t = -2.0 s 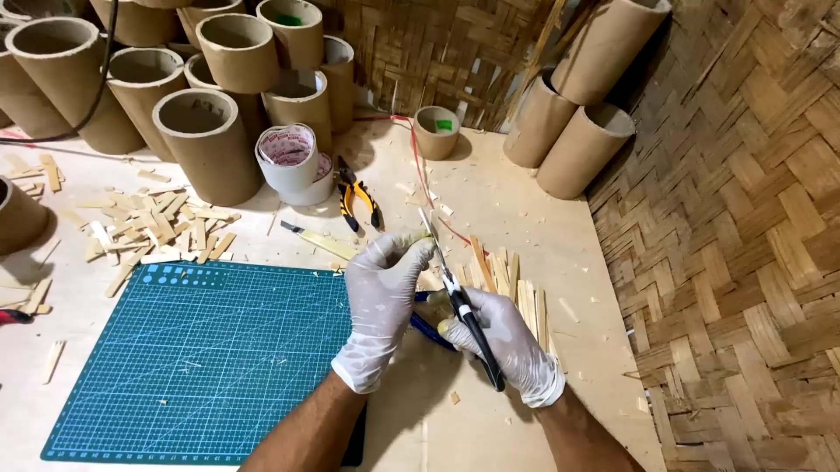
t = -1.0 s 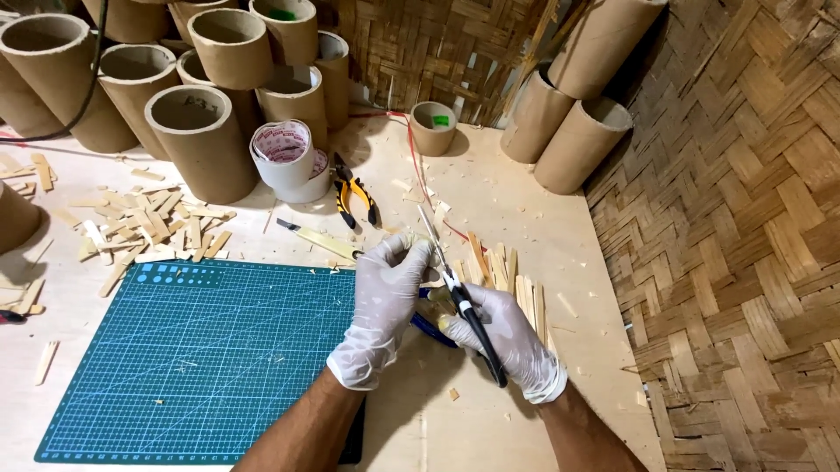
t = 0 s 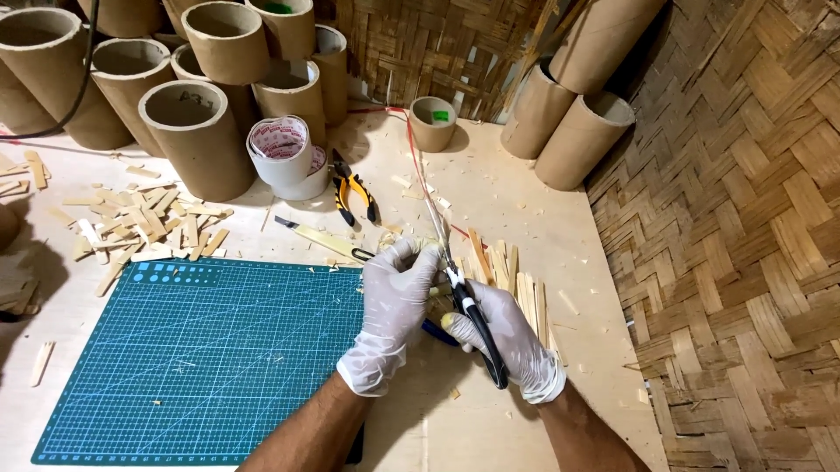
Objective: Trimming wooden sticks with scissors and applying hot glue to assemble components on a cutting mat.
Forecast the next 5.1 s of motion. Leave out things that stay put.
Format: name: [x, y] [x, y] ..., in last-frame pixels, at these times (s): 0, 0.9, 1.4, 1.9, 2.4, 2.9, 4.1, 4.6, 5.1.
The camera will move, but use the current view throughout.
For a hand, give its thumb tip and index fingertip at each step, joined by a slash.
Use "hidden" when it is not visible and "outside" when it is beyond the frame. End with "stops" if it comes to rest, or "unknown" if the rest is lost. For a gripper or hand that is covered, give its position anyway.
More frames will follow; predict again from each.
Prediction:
black-and-white handled scissors: [459, 288] [459, 292] [455, 294] [454, 289] [490, 273] [551, 253] [552, 260] [516, 267] [511, 256]
small tapered wooden stick: [437, 250] [436, 253] [434, 253] [433, 252] [422, 238] [474, 283] [485, 272] [476, 273] [409, 215]
left hand: [444, 246]/[443, 250] [439, 252]/[441, 258] [432, 248]/[433, 259] [431, 248]/[432, 265] [419, 237]/[424, 254] [482, 289]/[479, 297] [495, 292]/[497, 272] [483, 280]/[485, 272] [407, 220]/[409, 210]
right hand: [435, 316]/[447, 319] [430, 310]/[447, 320] [430, 312]/[438, 312] [434, 319]/[428, 300] [455, 297]/[461, 277] [500, 263]/[519, 239] [504, 275]/[519, 245] [479, 287]/[488, 255] [473, 266]/[488, 245]

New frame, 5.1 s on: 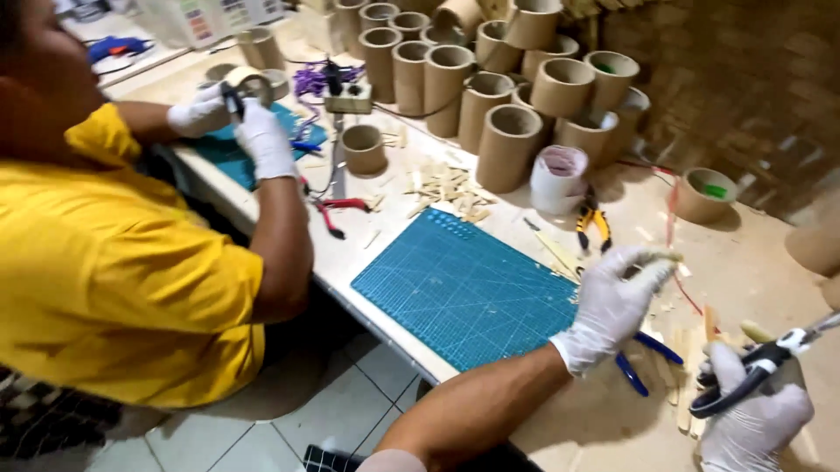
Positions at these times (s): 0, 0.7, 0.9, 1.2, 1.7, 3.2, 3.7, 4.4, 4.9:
black-and-white handled scissors: [772, 357] [773, 361] [774, 361] [775, 366] [770, 363] [698, 339] [731, 352] [743, 353] [669, 355]
small tapered wooden stick: [676, 261] [479, 249] [439, 247] [387, 244] stops
short flat wooden stick: hidden hidden hidden hidden [475, 203] [653, 326] [662, 337] [670, 353] [632, 275]
left hand: [671, 264]/[678, 257] [373, 229]/[382, 224] [390, 213]/[401, 204] [419, 207]/[422, 211] [478, 208]/[474, 209] [643, 340]/[651, 325] [663, 350]/[660, 346] [678, 350]/[674, 350] [631, 280]/[625, 294]
right hand: [716, 342]/[744, 334] [715, 349]/[741, 338] [721, 351]/[749, 340] [719, 357]/[749, 342] [716, 356]/[747, 339] [640, 337]/[680, 311] [672, 345]/[707, 327] [688, 343]/[723, 326] [632, 362]/[637, 342]

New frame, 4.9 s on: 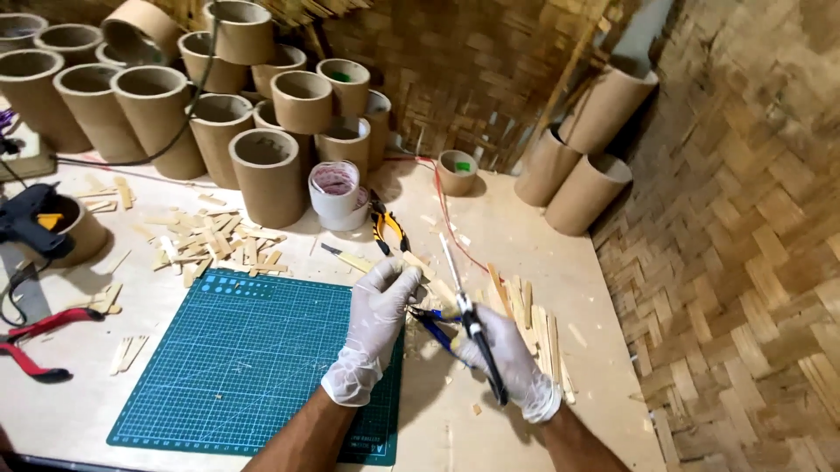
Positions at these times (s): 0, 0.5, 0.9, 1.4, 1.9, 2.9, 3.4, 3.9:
black-and-white handled scissors: [470, 317] [456, 330] [456, 328] [457, 330] [455, 327] stops
left hand: [418, 269]/[419, 284] [422, 271]/[411, 291] [427, 274]/[425, 293] [429, 277]/[424, 296] stops
right hand: [448, 341]/[445, 317] [434, 353]/[428, 327] [433, 352]/[430, 329] [435, 354]/[427, 320] [434, 352]/[428, 319] [431, 356]/[446, 311] stops

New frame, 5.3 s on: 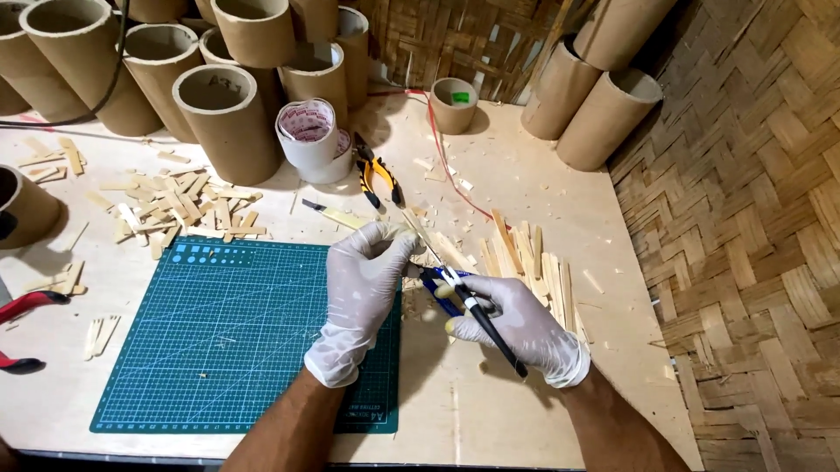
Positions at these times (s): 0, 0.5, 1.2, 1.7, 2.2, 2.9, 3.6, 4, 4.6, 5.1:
black-and-white handled scissors: [461, 290] [465, 283] [466, 287] [464, 287] [464, 287] [468, 288] [462, 288] [469, 283] [472, 306] [516, 250]
short flat wooden stick: [412, 235] [422, 232] [424, 243] [424, 243] [424, 244] [428, 245] [425, 246] [427, 240] [403, 221] [423, 241]
left hand: [419, 232]/[417, 230] [430, 239]/[428, 234] [438, 251]/[441, 256] [440, 252]/[441, 258] [439, 255]/[444, 259] [444, 259]/[449, 266] [437, 258]/[443, 258] [434, 243]/[425, 223] [406, 226]/[411, 214] [434, 246]/[428, 243]
right hand: [439, 327]/[436, 295] [432, 316]/[433, 280] [439, 326]/[435, 293] [440, 321]/[437, 291] [439, 323]/[433, 296] [432, 319]/[426, 288] [437, 316]/[438, 291] [440, 311]/[441, 297] [471, 347]/[440, 336] [465, 270]/[483, 236]

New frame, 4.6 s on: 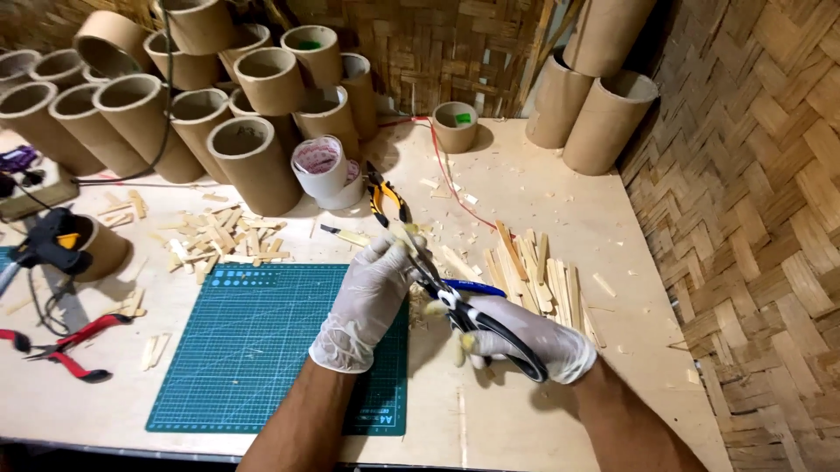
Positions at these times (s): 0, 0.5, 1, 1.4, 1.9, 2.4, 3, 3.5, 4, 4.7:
black-and-white handled scissors: [459, 311] [509, 257] [502, 265] [498, 267] [492, 262] [481, 265] [480, 262] [503, 248] [490, 259] [489, 259]
short flat wooden stick: [406, 237] [422, 254] [454, 269] [459, 272] [459, 272] [463, 274] [461, 270] [469, 283] stops
left hand: [408, 242]/[414, 230] [432, 259]/[427, 256] [454, 273]/[447, 264] [465, 279]/[457, 270] [466, 284]/[459, 276] [471, 287]/[463, 278] [463, 281]/[457, 269] [481, 301]/[467, 276] [474, 298]/[459, 276] [468, 284]/[467, 285]
right hand: [453, 347]/[436, 341] [462, 279]/[477, 246] [448, 275]/[476, 247] [448, 282]/[475, 243] [439, 290]/[465, 245] [460, 297]/[477, 244] [460, 289]/[473, 234] [477, 265]/[503, 235] [458, 292]/[473, 242] [456, 298]/[466, 246]

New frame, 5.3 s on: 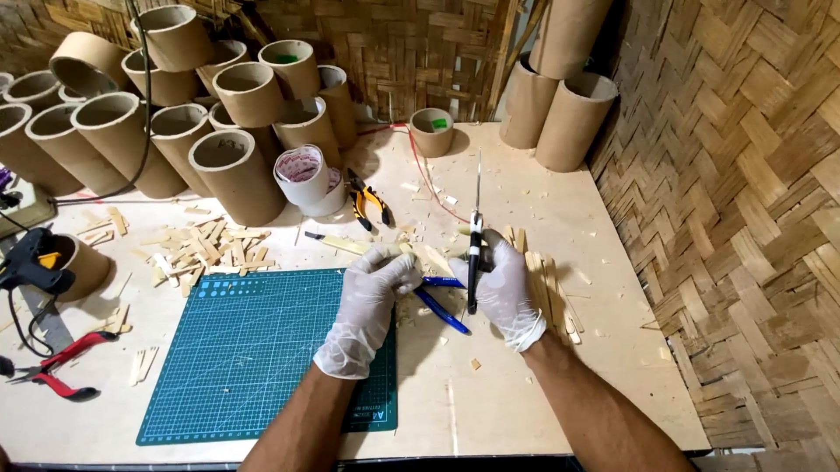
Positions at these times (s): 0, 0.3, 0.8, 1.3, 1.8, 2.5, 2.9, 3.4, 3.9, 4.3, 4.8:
black-and-white handled scissors: [475, 237] [467, 245] [470, 245] [428, 293] [430, 292] [433, 288] [431, 291] [424, 291] [417, 286] stops
short flat wooden stick: [411, 266] [431, 266] [438, 264] [383, 230] [390, 236] [394, 235] [396, 235] [385, 237] [378, 236] [387, 236] [388, 237]
left hand: [420, 256]/[410, 252] [428, 258]/[421, 256] [440, 269]/[434, 269] [388, 239]/[392, 251] [396, 245]/[401, 261] [403, 246]/[403, 250] [405, 247]/[403, 248] [393, 249]/[398, 269] [384, 242]/[389, 257] [395, 243]/[398, 245] [402, 245]/[403, 247]
right hand: [447, 263]/[459, 232] [427, 279]/[440, 247] [438, 275]/[447, 244] [409, 318]/[406, 299] [409, 317]/[410, 293] [414, 320]/[413, 292] [403, 317]/[407, 289] [397, 318]/[409, 283] [393, 313]/[395, 280] [387, 311]/[401, 308] [390, 311]/[391, 288]

